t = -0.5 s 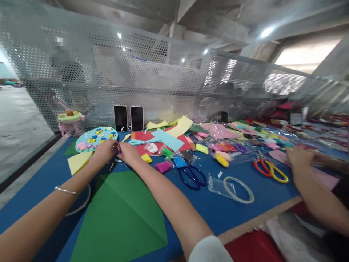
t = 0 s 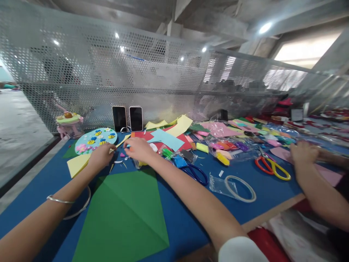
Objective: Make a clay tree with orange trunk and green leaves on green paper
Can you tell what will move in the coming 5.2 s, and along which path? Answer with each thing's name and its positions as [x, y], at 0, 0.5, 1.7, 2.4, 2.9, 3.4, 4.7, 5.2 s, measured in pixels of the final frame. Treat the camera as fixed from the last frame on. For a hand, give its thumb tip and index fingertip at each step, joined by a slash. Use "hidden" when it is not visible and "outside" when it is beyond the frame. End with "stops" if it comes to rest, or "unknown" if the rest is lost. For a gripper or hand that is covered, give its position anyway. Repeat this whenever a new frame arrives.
long pale yellow paper scrap: [180, 126] [180, 126] [175, 123] [145, 135] [169, 126] stops
dark green paper scrap: [197, 128] [197, 128] [160, 129] [192, 124] [192, 124] [192, 124] [192, 124] [187, 124]
left hand: [113, 151]/[116, 151] [116, 143]/[119, 142] [119, 147]/[121, 146] [119, 147]/[121, 148] [117, 144]/[121, 146] [119, 146]/[123, 148] [122, 148]/[126, 150] [123, 149]/[126, 151]
right hand: [127, 149]/[125, 149] [180, 135]/[181, 133] [164, 132]/[166, 130] [170, 125]/[173, 123] [177, 127]/[178, 123] [179, 124]/[181, 121] unknown

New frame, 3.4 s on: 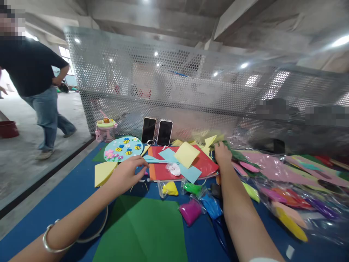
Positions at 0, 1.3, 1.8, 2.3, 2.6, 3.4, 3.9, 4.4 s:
light green clay packet: hidden hidden hidden hidden [215, 146] [186, 172] [193, 169] [215, 153]
long pale yellow paper scrap: [187, 154] [187, 154] [187, 154] [187, 154] [198, 149] stops
dark green paper scrap: [238, 155] [238, 155] [227, 153] [219, 148] [223, 149] [232, 153] stops
left hand: [145, 167]/[149, 169] [148, 170]/[151, 172] [149, 172]/[151, 174] [149, 172]/[152, 175] [150, 173]/[153, 176] [166, 180]/[170, 179] [186, 178]/[189, 174] [200, 173]/[199, 164]

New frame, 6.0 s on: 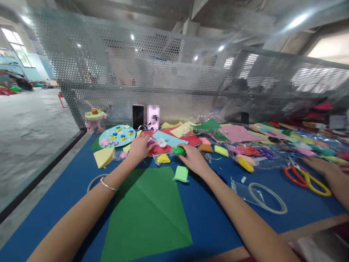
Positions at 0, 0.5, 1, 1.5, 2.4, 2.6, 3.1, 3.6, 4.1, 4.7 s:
orange clay packet: [206, 148] [206, 148] [206, 148] [204, 148] [154, 171] [147, 176] [143, 178] [144, 182] [149, 189] [151, 183]
white clay packet: [161, 143] [162, 144] [162, 146] [163, 145] [162, 152] stops
left hand: [155, 144]/[154, 138] [167, 151]/[172, 149] [161, 148]/[166, 144] [161, 146]/[164, 145] [149, 171]/[149, 169] [144, 175]/[144, 173] [144, 182]/[144, 181] [149, 187]/[144, 190] [152, 187]/[146, 188] [146, 180]/[145, 180]
right hand: [178, 156]/[177, 149] [174, 159]/[172, 153] [179, 156]/[179, 148] [204, 152]/[204, 148] [156, 177]/[150, 168] [151, 180]/[144, 172] [144, 186]/[146, 181] [144, 186]/[148, 186] [150, 184]/[152, 189] [144, 191]/[148, 169]

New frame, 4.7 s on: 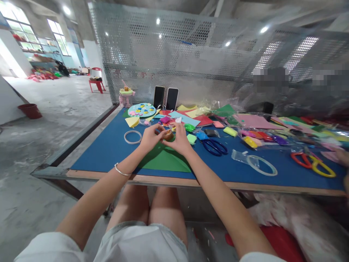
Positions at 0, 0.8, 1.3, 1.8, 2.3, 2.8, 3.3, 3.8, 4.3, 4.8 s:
orange clay packet: [168, 135] [171, 136] [169, 138] [168, 137] [170, 137] [172, 136] [172, 137] [176, 135] [173, 137] [171, 138]
small lump of orange clay: hidden hidden hidden hidden hidden hidden [159, 126] [151, 119] [163, 133] [160, 127]
left hand: [166, 132]/[165, 133] [166, 135]/[168, 132] [167, 137]/[167, 134] [163, 130]/[163, 132] [166, 137]/[168, 133] [164, 133]/[167, 127] [159, 126]/[159, 126] [149, 118]/[153, 119] [166, 135]/[167, 135] [166, 135]/[166, 133]
right hand: [163, 140]/[167, 128] [168, 139]/[167, 135] [167, 140]/[164, 138] [166, 140]/[164, 137] [167, 140]/[166, 141] [167, 139]/[168, 141] [168, 135]/[165, 138] [170, 136]/[170, 132] [165, 143]/[167, 134] [162, 142]/[164, 134]

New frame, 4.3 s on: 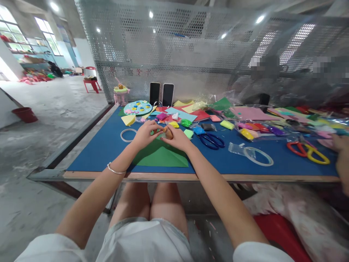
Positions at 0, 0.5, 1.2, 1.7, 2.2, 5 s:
orange clay packet: [169, 132] [167, 133] [170, 132] [167, 136] [168, 134] [204, 140]
small lump of orange clay: [159, 130] [155, 123] [147, 119] [154, 126] [157, 127] hidden
left hand: [162, 131]/[164, 131] [162, 131]/[162, 129] [160, 128]/[159, 123] [162, 132]/[163, 132] [158, 138]/[167, 136] [151, 112]/[157, 107]
right hand: [161, 139]/[163, 130] [159, 139]/[161, 130] [160, 137]/[164, 130] [159, 141]/[160, 133] [161, 140]/[162, 131] [185, 120]/[165, 112]

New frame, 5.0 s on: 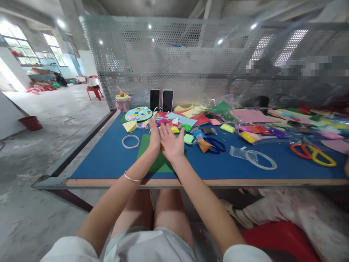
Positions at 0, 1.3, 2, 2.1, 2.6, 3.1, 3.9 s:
small lump of orange clay: hidden [163, 133] [161, 134] [160, 135] [163, 138] [162, 140] [160, 141]
left hand: [151, 119]/[157, 113] [162, 133]/[160, 131] [163, 133]/[162, 131] [164, 132]/[162, 133] [165, 132]/[165, 130] [162, 147]/[166, 136] [163, 146]/[166, 138]
right hand: [185, 125]/[165, 118] [166, 131]/[165, 132] [163, 136]/[162, 131] [161, 137]/[162, 131] [161, 139]/[162, 136] [161, 142]/[161, 140] [160, 142]/[159, 142]

